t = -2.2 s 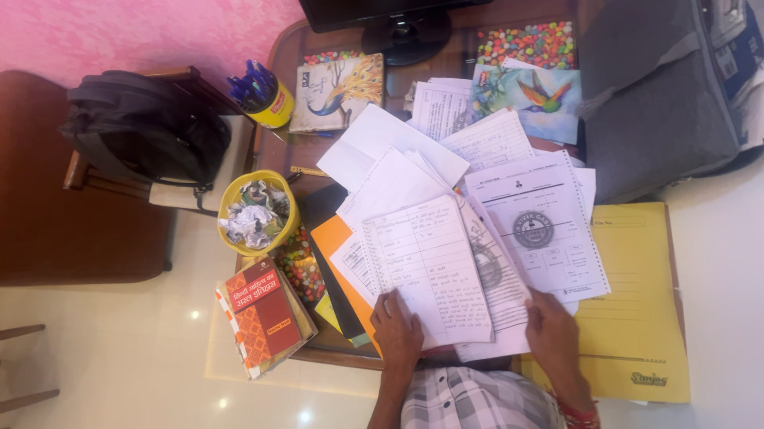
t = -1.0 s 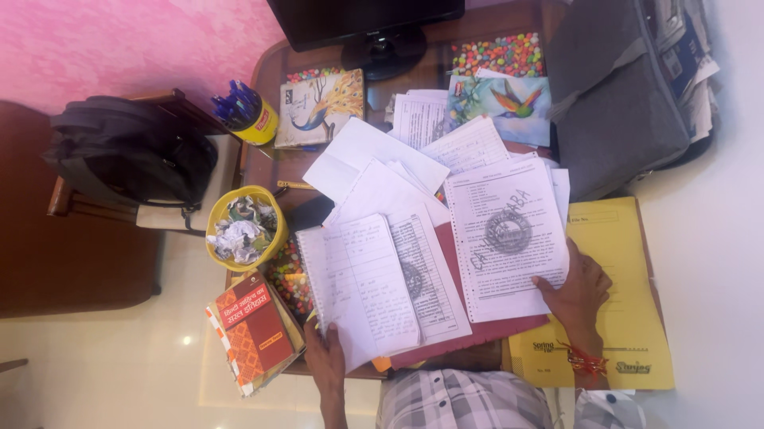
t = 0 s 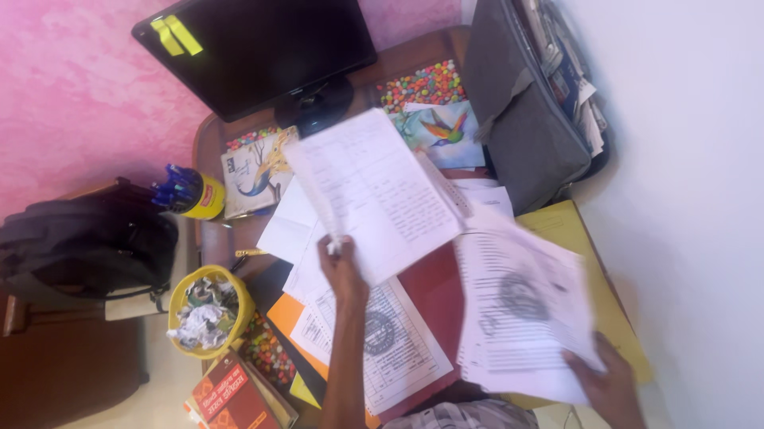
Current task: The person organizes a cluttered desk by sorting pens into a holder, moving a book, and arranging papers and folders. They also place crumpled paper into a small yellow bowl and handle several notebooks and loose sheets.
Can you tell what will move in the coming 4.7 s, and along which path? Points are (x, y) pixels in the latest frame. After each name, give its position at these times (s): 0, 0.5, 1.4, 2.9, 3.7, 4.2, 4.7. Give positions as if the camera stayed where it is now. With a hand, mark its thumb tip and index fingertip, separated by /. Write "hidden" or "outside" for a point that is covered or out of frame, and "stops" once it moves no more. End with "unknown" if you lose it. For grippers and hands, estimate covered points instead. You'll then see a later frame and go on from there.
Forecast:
handwritten spiral notebook: (372, 197) (452, 202) stops
stack of watermarked printed sheets: (525, 304) (561, 297) (386, 347) (425, 331) (502, 314) (551, 290) (433, 310)
white sheets with small round stamp: (310, 272) (310, 272) (310, 272) (310, 272) (300, 253) (389, 319) (364, 325)
left hand: (349, 239)/(340, 235) (415, 260)/(404, 246) (379, 379)/(348, 371) (327, 334)/(308, 321) (253, 275)/(245, 267) (337, 297)/(322, 286) (351, 351)/(343, 346)
right hand: (567, 355)/(579, 337) (557, 356)/(568, 324) (429, 375)/(431, 335) (474, 332)/(473, 319) (546, 332)/(550, 313) (602, 322)/(617, 292) (468, 300)/(470, 279)

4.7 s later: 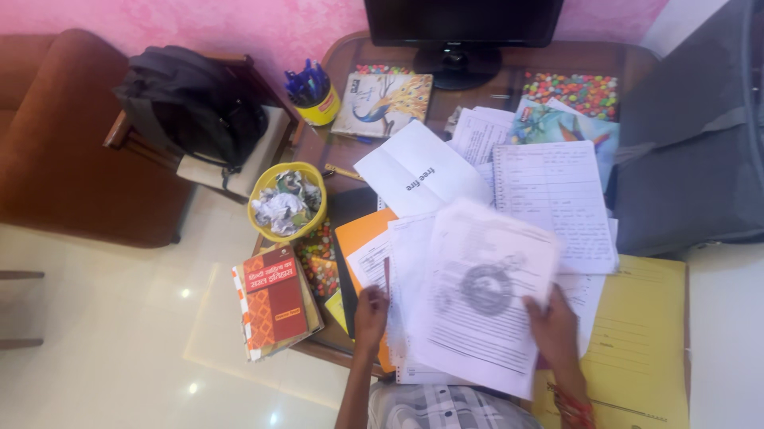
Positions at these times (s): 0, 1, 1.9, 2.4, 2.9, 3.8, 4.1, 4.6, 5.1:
stack of watermarked printed sheets: (487, 296) (425, 298) (430, 304) (443, 306) (418, 308) (397, 363) (411, 353) (477, 300) (491, 307)
left hand: (388, 296)/(380, 289) (425, 329)/(431, 324) (445, 321)/(438, 317) (433, 344)/(426, 317) (380, 325)/(361, 305) (362, 330)/(358, 303) (371, 341)/(359, 303) (381, 232)/(383, 217) (407, 219)/(402, 205)
right hand: (529, 302)/(539, 285) (449, 358)/(441, 316) (483, 333)/(496, 308) (475, 319)/(486, 311) (450, 342)/(470, 319) (457, 368)/(465, 336) (449, 366)/(450, 338) (495, 325)/(508, 308) (505, 323)/(533, 303)

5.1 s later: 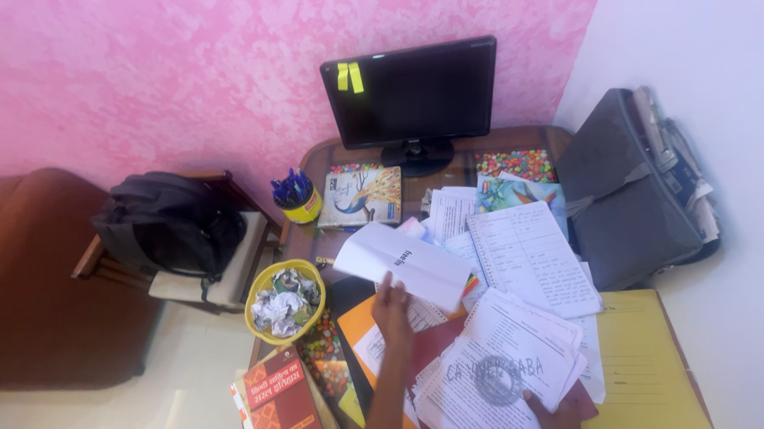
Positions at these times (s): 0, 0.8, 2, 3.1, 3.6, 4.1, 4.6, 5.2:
stack of watermarked printed sheets: (501, 369) (489, 311) (492, 299) (567, 315) (610, 338) (620, 295) (596, 275) (503, 278)
white 'free fire' sheet: (402, 263) (504, 385) (491, 376) (571, 393) (591, 372) (655, 398) (643, 373) (508, 366)
orange file folder: (358, 324) (358, 324) (367, 327) (313, 270) outside (452, 367) (449, 358) (412, 335)
perforated printed sheet with stamp: (376, 346) (376, 346) (388, 343) (372, 363) (303, 298) (383, 358) (404, 358) (424, 348)
left hand: (404, 294)/(395, 281) (491, 396)/(482, 354) (388, 381)/(379, 372) (313, 393)/(311, 373) (103, 367)/(91, 321) (345, 332)/(345, 319) (360, 344)/(324, 295) (408, 332)/(396, 285)
right hand: (519, 383)/(539, 357) (596, 402)/(572, 372) (519, 389)/(533, 378) (592, 415)/(611, 402) (594, 412)/(605, 398) outside/(706, 427) (653, 413)/(662, 405) (538, 368)/(541, 354)

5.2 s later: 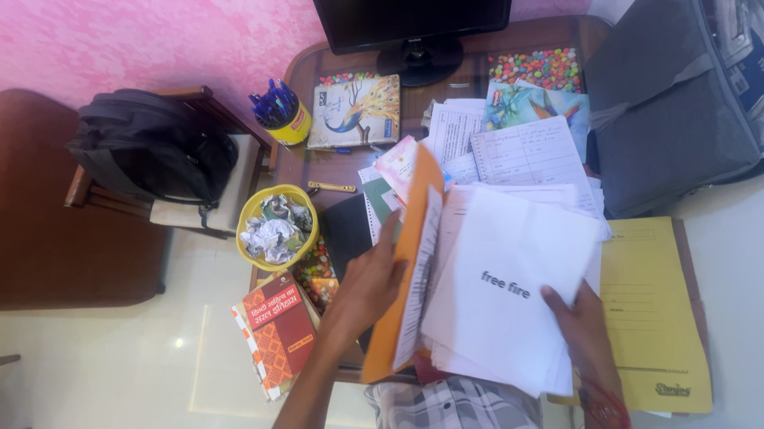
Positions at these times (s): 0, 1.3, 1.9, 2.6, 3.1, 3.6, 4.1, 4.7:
orange file folder: (408, 262) (491, 281) (494, 283) (490, 282) (478, 275) (469, 274) (464, 285) (449, 275)
perforated printed sheet with stamp: (423, 274) hidden hidden hidden hidden hidden hidden (467, 345)
blank lined sheets: (372, 209) (377, 202) (363, 187) (634, 283) (641, 303) (622, 302) (601, 279) (579, 269)
left hand: (404, 260)/(390, 209) (397, 230)/(388, 222) (328, 228)/(327, 216) (501, 368)/(520, 321) (493, 353)/(488, 295) (486, 346)/(476, 291) (476, 356)/(474, 315) (430, 326)/(432, 328)
right hand: (543, 289)/(547, 275) (541, 299)/(557, 288) (551, 295)/(578, 286) (654, 317)/(675, 307) (659, 310)/(679, 301) (642, 304)/(662, 290) (624, 293)/(639, 269) (621, 286)/(628, 261)

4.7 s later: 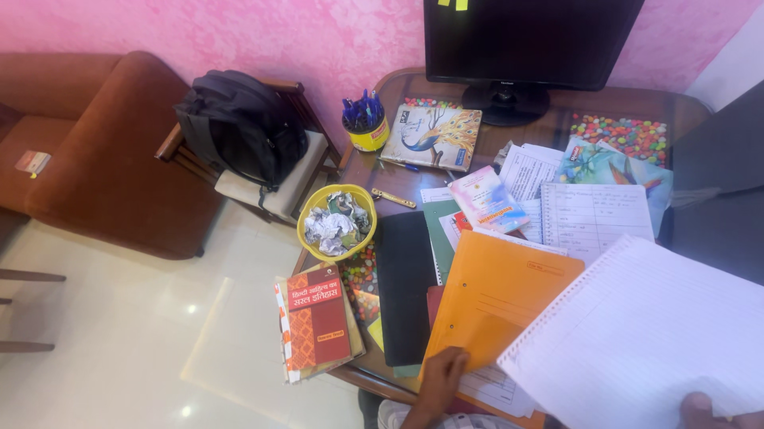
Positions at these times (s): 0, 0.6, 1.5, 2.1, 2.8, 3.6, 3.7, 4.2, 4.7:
orange file folder: (495, 310) (419, 296) (424, 306) (391, 261) stops
blank lined sheets: (639, 340) (546, 325) (505, 313) (517, 295) (530, 261) stops
bunch of perforated printed pages: (530, 170) (530, 170) (530, 170) (530, 170) (543, 170) (547, 170) (549, 167) (563, 159) (567, 112)
left hand: (462, 357)/(463, 360) (378, 361)/(364, 348) (429, 375)/(416, 341) (502, 275)/(499, 253) (533, 175)/(530, 161) (546, 186)/(533, 148) (546, 183)/(539, 157) (550, 171)/(555, 154) (510, 113)/(502, 95)
right hand: (684, 370)/(697, 347) (571, 351)/(586, 335) (515, 322)/(522, 289) (519, 322)/(523, 289) (512, 333)/(519, 305) (513, 326)/(521, 303) (512, 327)/(519, 305) (510, 327)/(515, 306) (526, 320)/(529, 300)

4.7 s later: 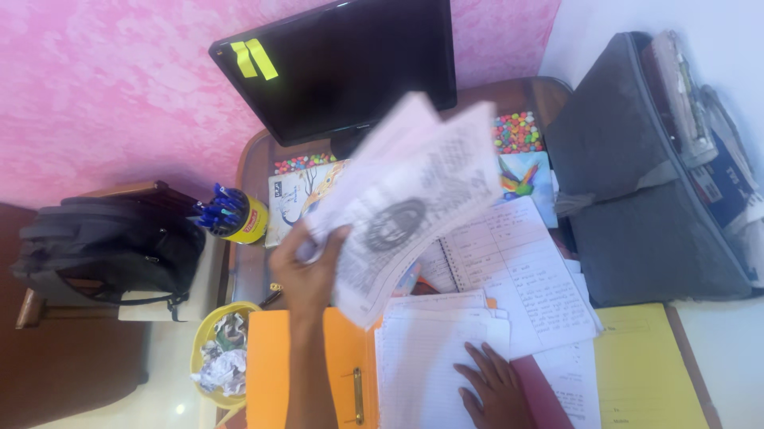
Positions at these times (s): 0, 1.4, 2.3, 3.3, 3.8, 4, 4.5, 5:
bunch of perforated printed pages: (400, 214) (352, 407) (353, 394) (355, 381) (447, 407) (444, 418) outside (463, 400)
left hand: (343, 230)/(326, 212) outside outside/(312, 422) outside/(335, 421) outside/(403, 424) outside outside outside/(406, 392)
right hand: (463, 390)/(460, 366) (460, 365)/(482, 326) (455, 375)/(472, 331) (497, 427)/(513, 395) outside/(510, 396) outside/(527, 406) outside/(495, 416) (489, 424)/(507, 416)

